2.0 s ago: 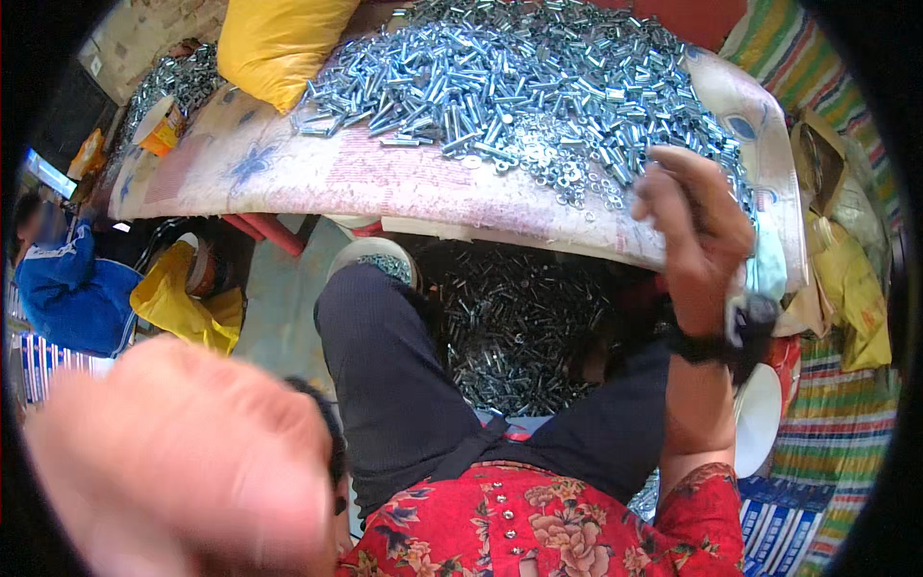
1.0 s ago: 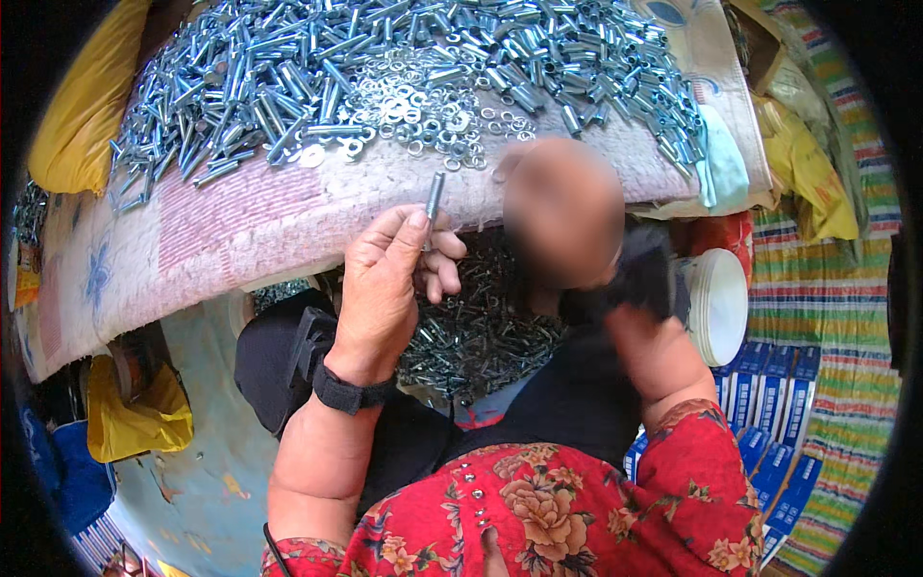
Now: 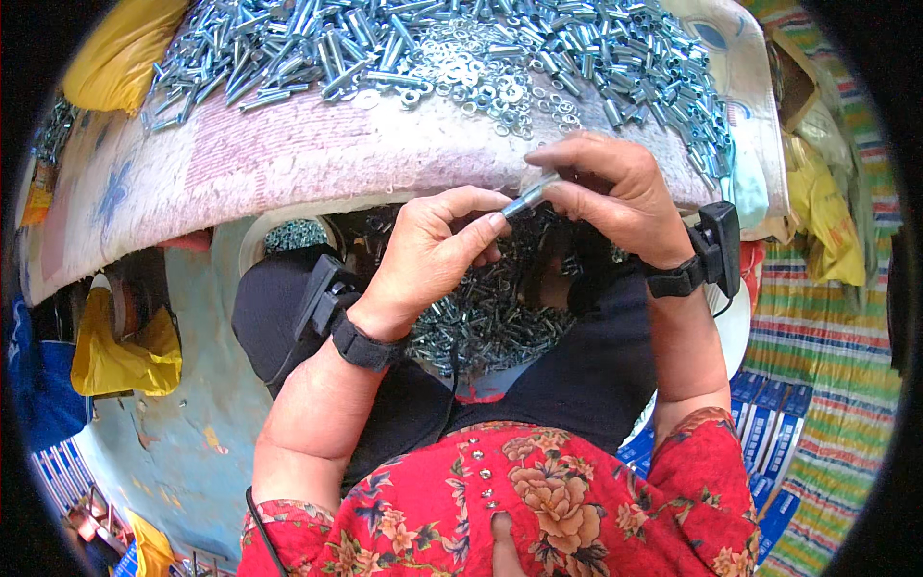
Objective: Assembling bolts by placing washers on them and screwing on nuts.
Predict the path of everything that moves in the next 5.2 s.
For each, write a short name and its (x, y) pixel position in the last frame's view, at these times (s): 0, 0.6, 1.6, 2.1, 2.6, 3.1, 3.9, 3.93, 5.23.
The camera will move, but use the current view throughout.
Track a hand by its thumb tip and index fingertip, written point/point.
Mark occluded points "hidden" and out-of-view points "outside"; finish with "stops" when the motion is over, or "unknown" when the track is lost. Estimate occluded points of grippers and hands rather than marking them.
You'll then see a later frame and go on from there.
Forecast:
silver bolt: (513, 209) (473, 188) (463, 173) (482, 184) (500, 189) (497, 179) (474, 158) (471, 156) (496, 188)
metal sleeve tube: (539, 190) (462, 207) (459, 205) (472, 223) hidden hidden hidden hidden hidden
flat silver washer: hidden hidden hidden (544, 147) (534, 152) (509, 168) (472, 157) (469, 155) (497, 186)
left hand: (501, 225)/(512, 206) (477, 218)/(487, 199) (459, 187)/(478, 173) (482, 198)/(496, 187) (494, 203)/(508, 193) (495, 196)/(501, 175) (470, 182)/(478, 170) (466, 179)/(478, 173) (498, 201)/(504, 181)
right hand: (552, 195)/(538, 169) (525, 118)/(533, 112) (561, 101)/(565, 86) (545, 161)/(558, 159) (540, 157)/(539, 157) (517, 163)/(506, 172) (528, 114)/(507, 110) (539, 103)/(526, 97) (493, 181)/(530, 166)

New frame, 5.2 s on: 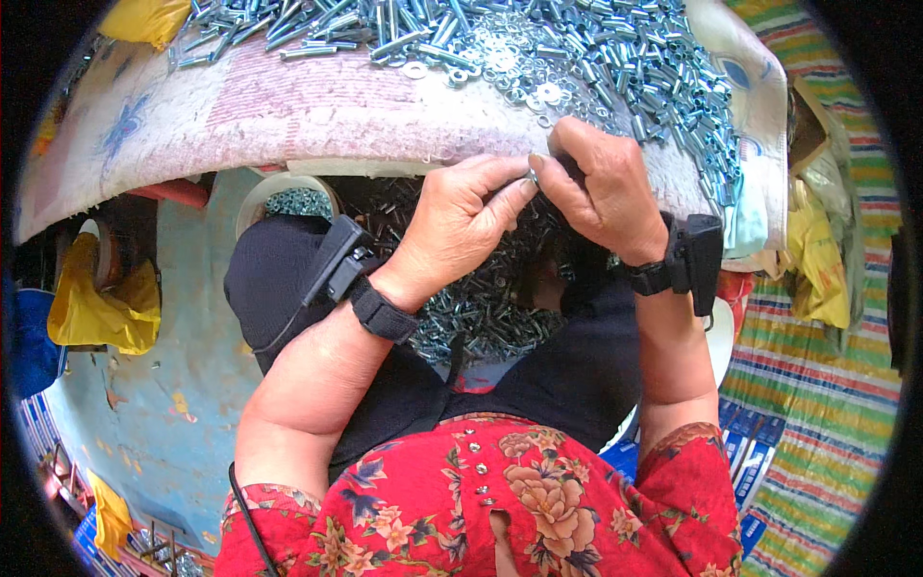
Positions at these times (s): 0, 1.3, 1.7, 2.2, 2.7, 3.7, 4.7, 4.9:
silver bolt: (529, 177) (524, 180) (531, 219) (535, 207) (491, 145) hidden hidden hidden
flat silver washer: (531, 176) (524, 179) (532, 219) (536, 207) (492, 144) hidden hidden hidden
silver hex nut: hidden (535, 175) (547, 218) (548, 206) (497, 134) hidden hidden hidden
silver bolt: hidden hidden hidden hidden hidden hidden (513, 198) (489, 200)
metal sleeve tube: hidden hidden hidden hidden hidden hidden (546, 177) (504, 193)
left hand: (531, 189)/(537, 172) (515, 195)/(530, 179) (520, 224)/(536, 230) (524, 220)/(538, 209) (485, 159)/(498, 170) (427, 66)/(439, 53) (504, 220)/(512, 202) (483, 220)/(488, 185)
right hand: (531, 169)/(566, 161) (547, 189)/(548, 159) (560, 228)/(559, 202) (551, 215)/(555, 189) (422, 371)/(408, 251) (596, 101)/(594, 91) (549, 185)/(556, 161) (513, 192)/(526, 193)

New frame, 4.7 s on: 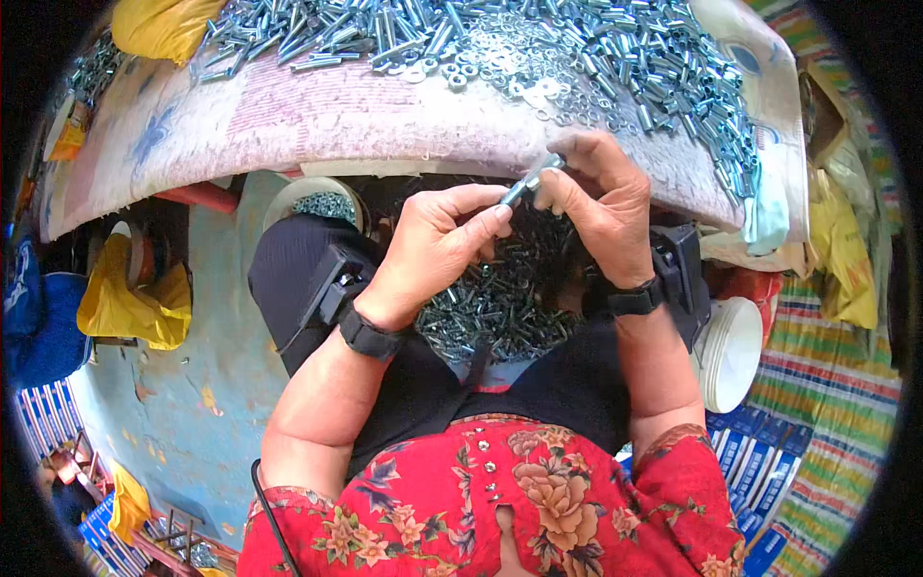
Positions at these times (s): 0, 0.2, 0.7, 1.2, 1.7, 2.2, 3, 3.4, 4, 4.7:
silver bolt: (516, 192) (495, 195) (420, 143) (451, 148) (546, 200) (539, 173) (555, 216) (549, 192) (534, 303) (523, 358)
metal sleeve tube: (545, 169) (507, 187) (415, 161) (445, 171) (538, 218) (527, 199) hidden hidden hidden hidden
flat silver washer: hidden hidden hidden (469, 97) (551, 188) (535, 179) (547, 217) (545, 197) (534, 303) (521, 360)
silver hex nut: hidden hidden hidden hidden hidden hidden hidden hidden (553, 314) (537, 364)
left hand: (507, 213)/(517, 196) (489, 214)/(493, 181) (413, 165)/(428, 149) (440, 166)/(458, 156) (537, 208)/(551, 202) (528, 188)/(545, 184) (541, 233)/(556, 217) (539, 210)/(550, 202) (525, 316)/(540, 302) (512, 375)/(527, 353)
right hand: (548, 177)/(555, 152) (515, 186)/(529, 186) (436, 81)/(441, 76) (482, 110)/(479, 103) (564, 203)/(557, 174) (571, 122)/(566, 112) (562, 227)/(555, 210) (601, 119)/(622, 124) (562, 319)/(560, 307) (537, 366)/(553, 357)

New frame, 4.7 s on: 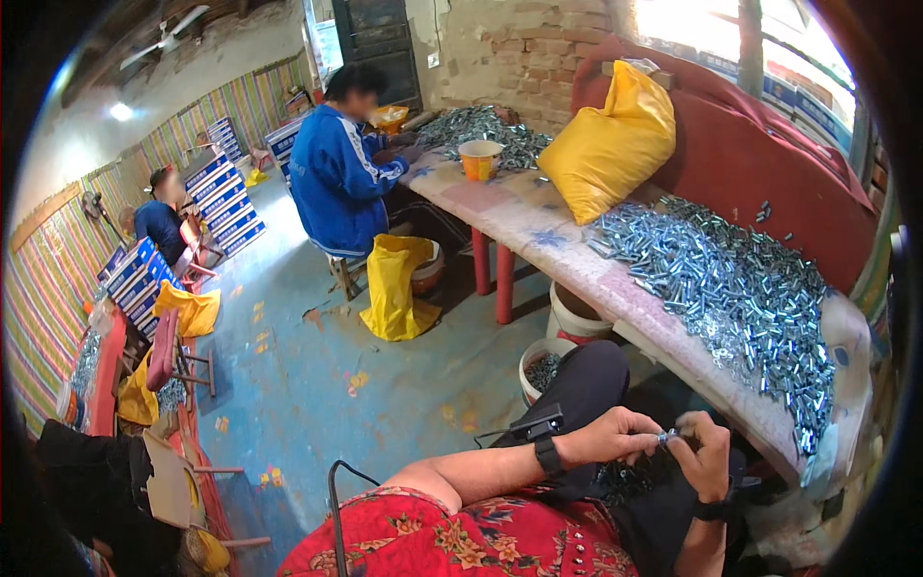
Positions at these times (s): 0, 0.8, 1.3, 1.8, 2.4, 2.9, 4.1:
silver bolt: (663, 439) (652, 366) (664, 420) (657, 420) hidden hidden hidden
left hand: (657, 440)/(664, 444) (645, 375)/(649, 389) (657, 425)/(658, 429) (648, 427)/(648, 417) (586, 420)/(598, 377) (588, 425)/(601, 383) (628, 289)/(635, 282)
right hand: (672, 436)/(680, 436) (678, 419)/(674, 401) (668, 420)/(673, 417) (664, 412)/(667, 424) (672, 429)/(677, 428) (671, 436)/(677, 435) (692, 420)/(694, 418)

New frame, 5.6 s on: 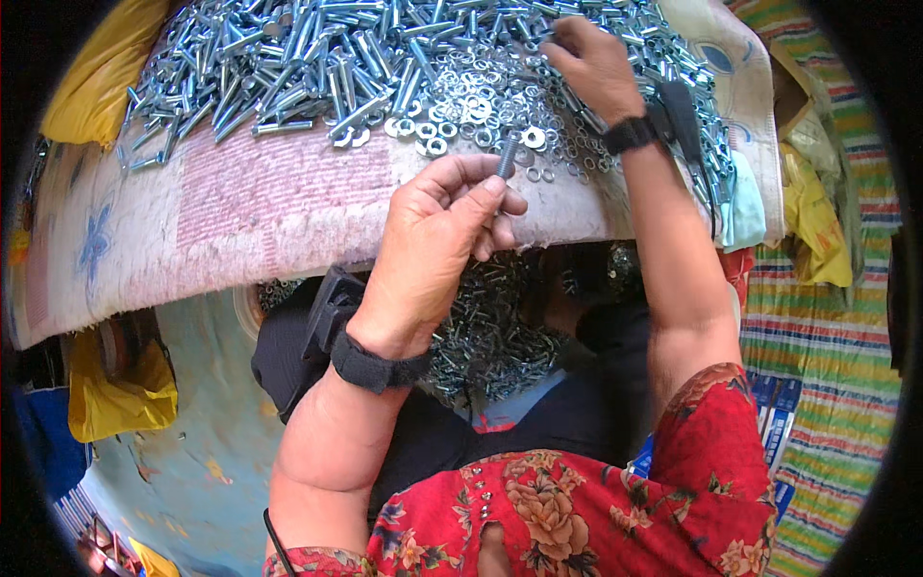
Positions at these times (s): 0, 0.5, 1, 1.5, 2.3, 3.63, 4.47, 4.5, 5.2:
silver bolt: (508, 159) (527, 207) (464, 208) (345, 170) (493, 192) (537, 210) (540, 207) (538, 207) (556, 231)
metal sleeve tube: hidden (546, 184) (459, 221) (357, 198) (489, 216) (527, 234) hidden hidden hidden
flat silver washer: hidden hidden hidden hidden (503, 165) (532, 220) (535, 215) (533, 215) (554, 232)
left hand: (496, 182)/(504, 172) (522, 222)/(528, 209) (466, 241)/(471, 204) (349, 184)/(370, 166) (494, 223)/(510, 201) (532, 233)/(543, 230) (527, 230)/(537, 227) (526, 229)/(535, 227) (550, 251)/(555, 236)
right hand: (542, 47)/(552, 36) (557, 181)/(548, 161) (475, 193)/(489, 211) (414, 126)/(419, 111) (502, 179)/(503, 170) (560, 199)/(556, 184) (554, 112)/(557, 96) (552, 111)/(557, 97) (576, 234)/(591, 220)

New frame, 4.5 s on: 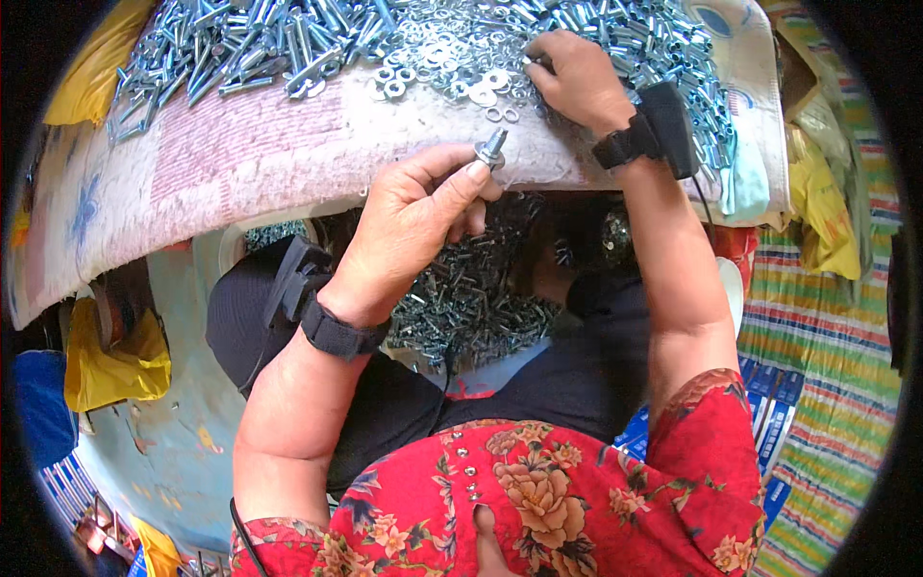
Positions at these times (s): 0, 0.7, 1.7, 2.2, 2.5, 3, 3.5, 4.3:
silver bolt: (493, 147) (514, 172) (535, 234) hidden hidden hidden hidden hidden
flat silver washer: (489, 156) (512, 173) (531, 235) hidden hidden hidden hidden hidden
silver hex nut: hidden (527, 169) (549, 235) hidden hidden hidden hidden hidden
metal sleeve tube: hidden hidden hidden (613, 94) (537, 145) (428, 143) (408, 128) (462, 142)
left hand: (479, 169)/(494, 170) (506, 192)/(515, 179) (519, 263)/(527, 237) (520, 234)/(522, 198) (505, 183)/(511, 158) (426, 133)/(439, 126) (419, 134)/(427, 121) (468, 166)/(462, 135)
right hand: (526, 64)/(533, 50) (532, 172)/(553, 160) (541, 253)/(557, 232) (597, 93)/(613, 98) (546, 165)/(557, 161) (510, 17)/(508, 11) (391, 20)/(418, 15) (559, 124)/(550, 115)

